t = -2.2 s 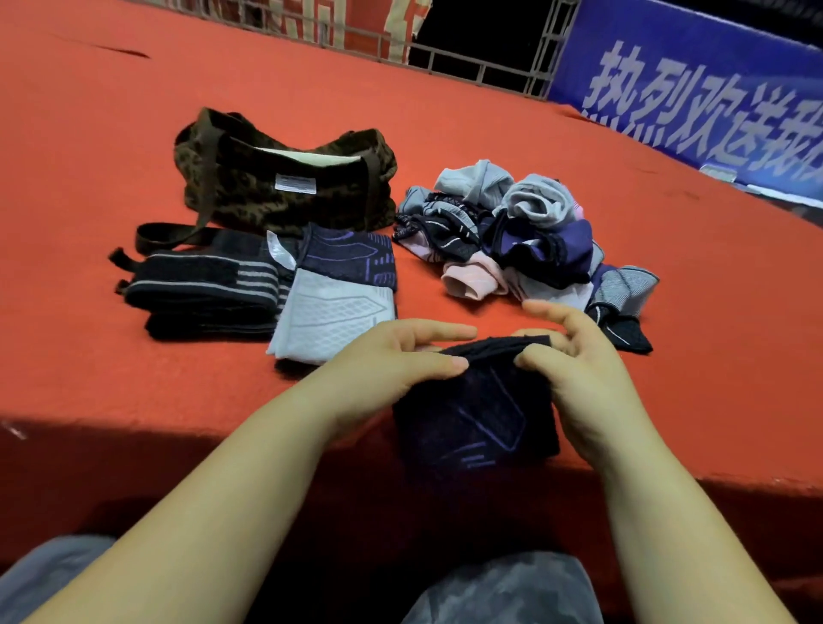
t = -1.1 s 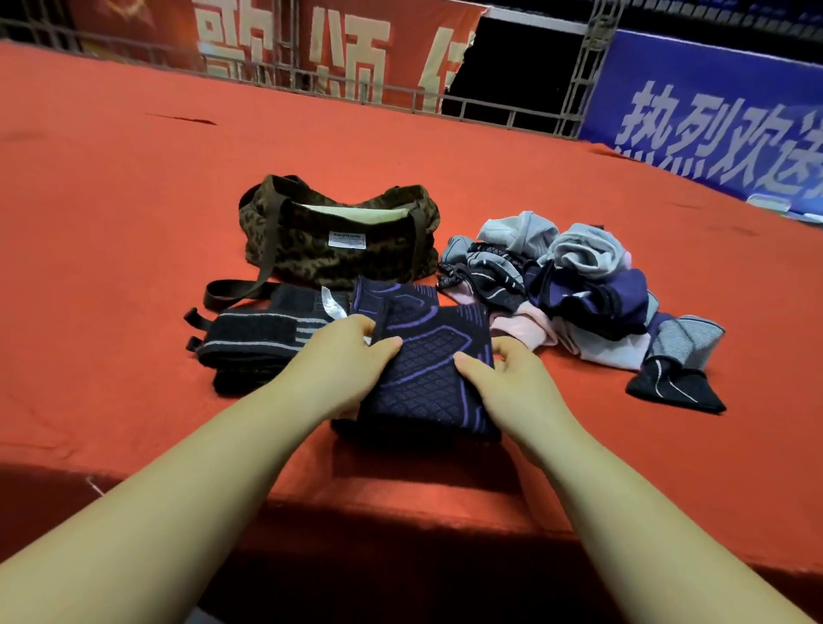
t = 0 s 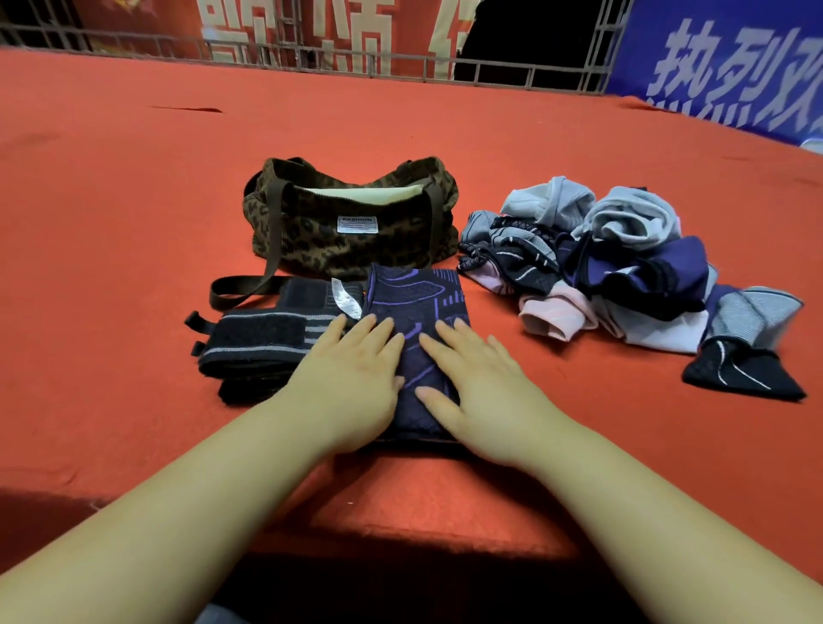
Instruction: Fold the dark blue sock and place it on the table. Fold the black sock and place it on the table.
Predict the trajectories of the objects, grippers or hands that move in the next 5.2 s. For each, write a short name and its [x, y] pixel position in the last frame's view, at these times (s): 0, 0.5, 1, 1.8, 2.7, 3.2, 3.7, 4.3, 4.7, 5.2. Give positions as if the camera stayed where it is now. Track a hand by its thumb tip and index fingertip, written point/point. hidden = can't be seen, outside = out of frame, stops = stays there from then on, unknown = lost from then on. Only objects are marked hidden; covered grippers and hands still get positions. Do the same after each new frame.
black sock with white lines: [746, 345] [746, 345] [746, 345] [744, 354] [612, 510] [587, 513] [584, 500] [604, 498] [603, 548] [611, 528]
left hand: [406, 365]/[403, 316] [412, 372]/[405, 318] [667, 432]/[657, 382] [703, 390]/[696, 378] [554, 472]/[579, 449] [530, 462]/[551, 429] [466, 434]/[460, 401] [425, 416]/[426, 379] [475, 492]/[488, 416] [585, 472]/[572, 457]
right hand: [416, 383]/[417, 322] [437, 388]/[441, 333] [709, 407]/[734, 364] [731, 407]/[735, 404] [650, 490]/[644, 446] [664, 480]/[636, 490] [713, 475]/[715, 517] outside/[811, 512] [755, 460]/[726, 493] [668, 483]/[720, 432]

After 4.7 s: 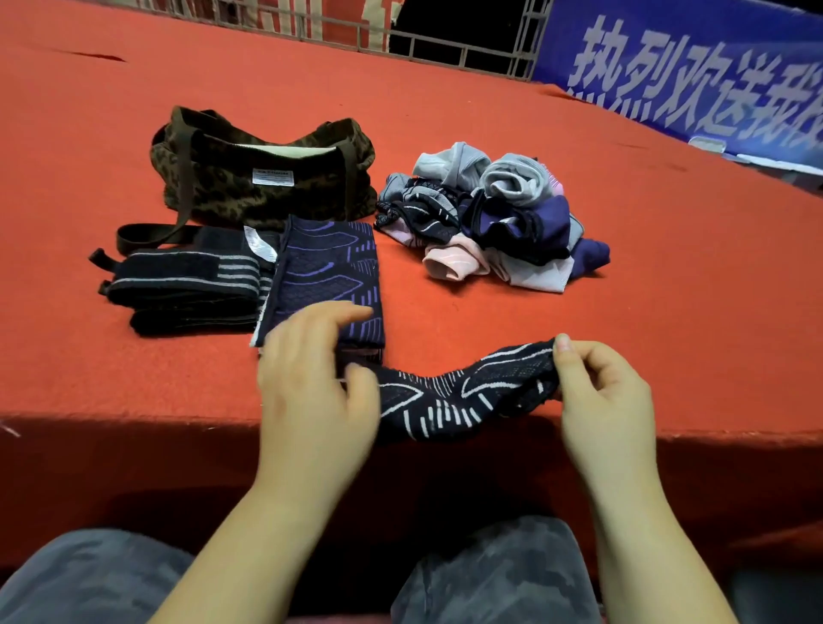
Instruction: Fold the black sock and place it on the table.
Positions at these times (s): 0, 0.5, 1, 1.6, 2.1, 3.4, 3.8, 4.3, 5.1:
black sock with white lines: [450, 399] [448, 374] [432, 361] [399, 388] [388, 386] [495, 371] stops
left hand: [355, 365]/[369, 311] [437, 345]/[434, 341] [422, 320]/[420, 348] [388, 324]/[382, 354] [380, 313]/[406, 331] [446, 323]/[408, 334] [460, 311]/[458, 285] [476, 371]/[459, 320] [380, 378]/[388, 370]
right hand: [559, 335]/[541, 361] [479, 333]/[515, 299] [455, 350]/[463, 352] [524, 320]/[514, 328] [511, 343]/[487, 349] [643, 300]/[639, 312] [588, 348]/[595, 351] [498, 368]/[518, 331] [388, 404]/[397, 348]

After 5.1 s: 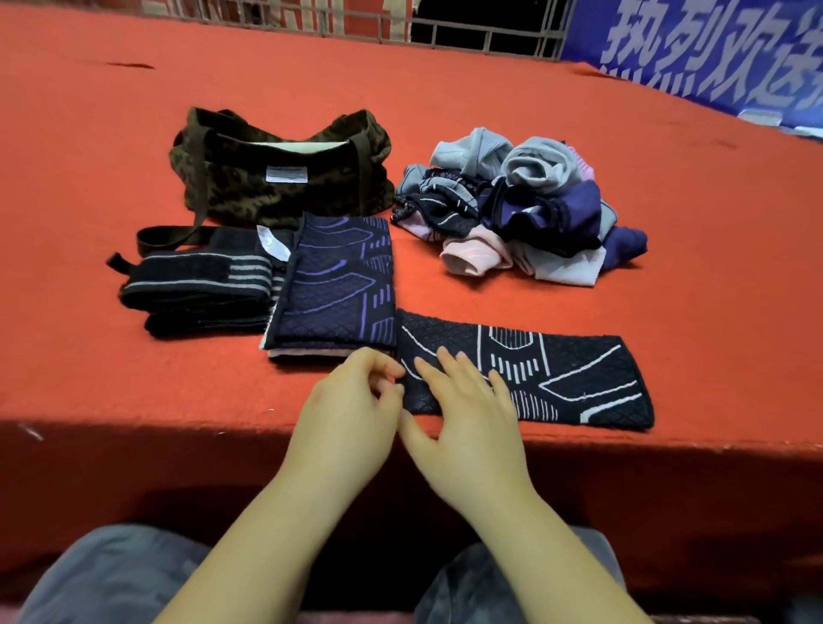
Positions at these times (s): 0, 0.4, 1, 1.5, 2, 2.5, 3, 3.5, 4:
black sock with white lines: [514, 376] [529, 369] [565, 364] [551, 372] [558, 342] [473, 296] [357, 255] [347, 231] [342, 241]
left hand: [393, 382]/[401, 374] [431, 345]/[442, 321] [544, 359]/[521, 309] [535, 372]/[509, 323] [525, 328]/[562, 200] [467, 251]/[459, 269] [312, 233]/[291, 202] [321, 225]/[321, 203] [322, 236]/[313, 216]
right hand: [400, 412]/[411, 350] [473, 355]/[456, 339] [584, 384]/[612, 334] [571, 369]/[596, 361] [548, 332]/[563, 306] [484, 282]/[488, 267] [391, 249]/[387, 257] [380, 222]/[370, 197] [371, 238]/[369, 222]

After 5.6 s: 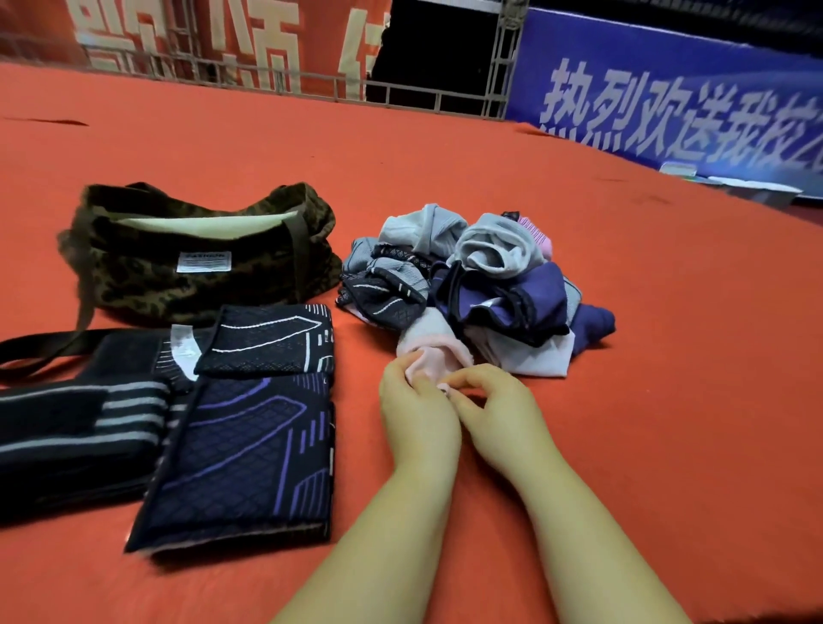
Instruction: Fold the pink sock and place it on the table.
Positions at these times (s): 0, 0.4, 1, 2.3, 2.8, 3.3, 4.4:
pale pink sock: [433, 354] [445, 520] [408, 623] [426, 569] [417, 583] outside [491, 535]
right hand: [441, 383]/[445, 371] [443, 500]/[451, 492] [464, 552]/[477, 566] [533, 547]/[576, 491] [555, 583]/[574, 595] outside/[658, 588] [514, 524]/[498, 476]

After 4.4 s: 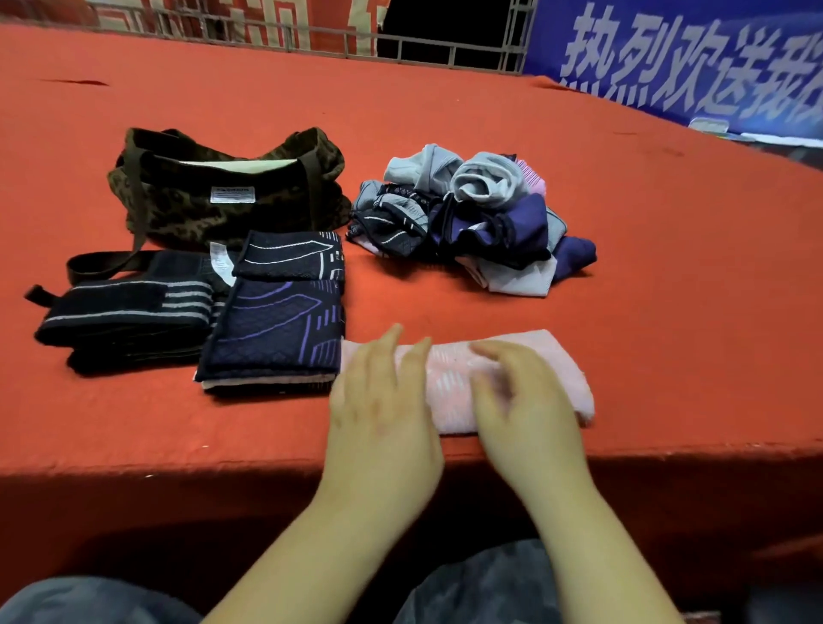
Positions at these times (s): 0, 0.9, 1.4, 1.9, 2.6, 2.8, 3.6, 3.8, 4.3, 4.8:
pale pink sock: [460, 383] [462, 387] [484, 353] [496, 374] [492, 383] [469, 366] [285, 276] [291, 270] [268, 316] [297, 329]
left hand: [420, 413]/[416, 353] [361, 410]/[351, 394] [447, 388]/[454, 336] [490, 402]/[481, 334] [479, 396]/[474, 342] [467, 352]/[439, 260] [271, 252]/[260, 235] [238, 265]/[245, 252] [221, 301]/[204, 279] [241, 343]/[253, 334]
right hand: [476, 370]/[470, 346] [356, 451]/[371, 362] [462, 365]/[441, 363] [509, 385]/[528, 351] [496, 363]/[514, 370] [470, 351]/[478, 347] [306, 307]/[302, 297] [320, 264]/[329, 265] [309, 300]/[328, 293] [289, 322]/[293, 298]

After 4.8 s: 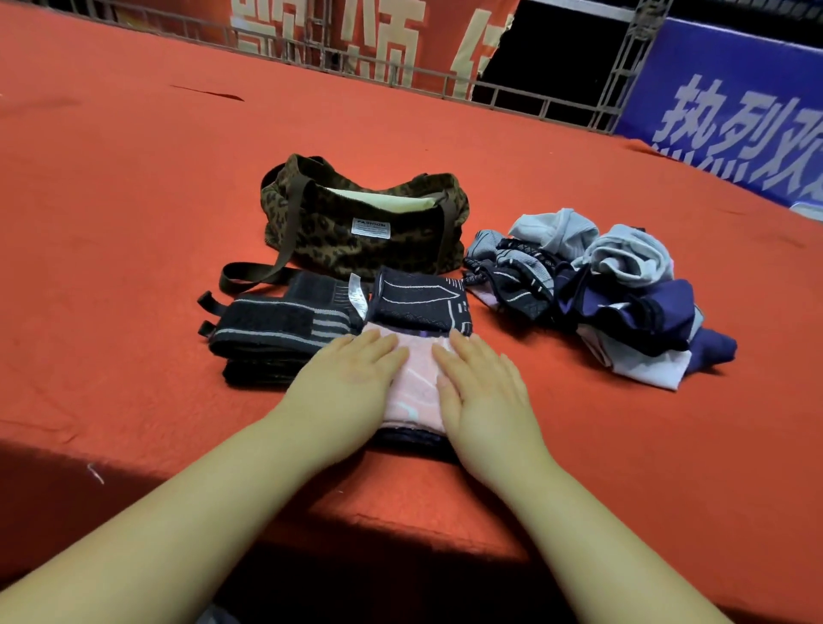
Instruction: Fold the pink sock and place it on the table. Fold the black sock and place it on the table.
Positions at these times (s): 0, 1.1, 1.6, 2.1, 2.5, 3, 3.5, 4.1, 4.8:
black sock with white lines: [521, 283] [521, 283] [517, 298] [513, 312] [518, 328] [523, 333] [489, 332] [497, 329] [604, 457]
left hand: [380, 386]/[380, 373] [452, 346]/[453, 332] unknown
right hand: [437, 377]/[429, 347] [457, 371]/[457, 338] [520, 303]/[532, 291] [515, 310]/[518, 308] [578, 298]/[594, 308] [570, 278]/[591, 274] [606, 291]/[616, 302] [703, 304]/[698, 326] [755, 381]/[766, 369]

